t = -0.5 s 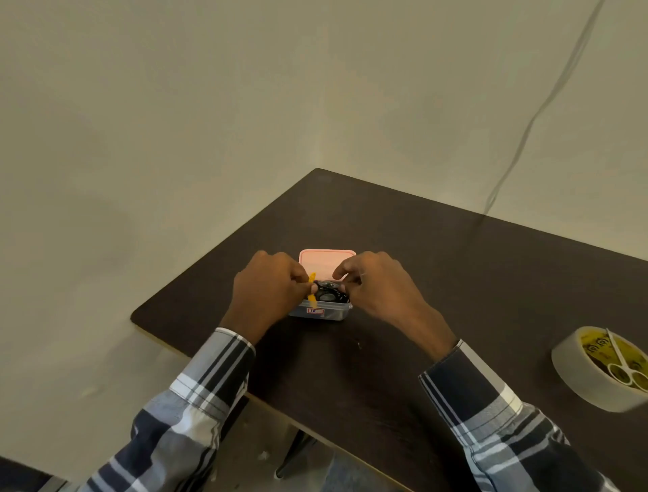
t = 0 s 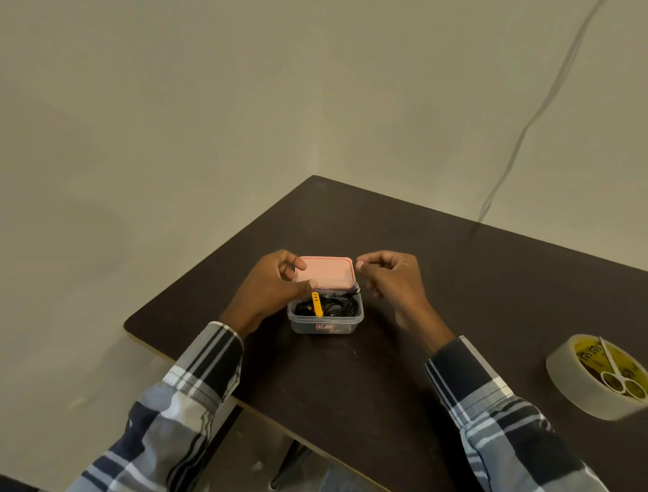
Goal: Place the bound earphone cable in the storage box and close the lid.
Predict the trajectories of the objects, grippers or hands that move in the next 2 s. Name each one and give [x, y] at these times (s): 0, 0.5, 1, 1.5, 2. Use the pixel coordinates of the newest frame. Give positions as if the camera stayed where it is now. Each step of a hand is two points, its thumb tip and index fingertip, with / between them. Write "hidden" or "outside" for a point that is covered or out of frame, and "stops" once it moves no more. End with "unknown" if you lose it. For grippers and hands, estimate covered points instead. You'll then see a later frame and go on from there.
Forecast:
pink plastic lid: [325, 272] [324, 270] [326, 248] [328, 293] [326, 298]
left hand: [314, 283]/[305, 269] [295, 247]/[299, 256] [285, 234]/[282, 237] [293, 281]/[292, 274] [291, 288]/[288, 275]
right hand: [363, 266]/[359, 264] [357, 277]/[354, 270] [363, 252]/[361, 251] [363, 296]/[361, 281] [353, 296]/[354, 296]

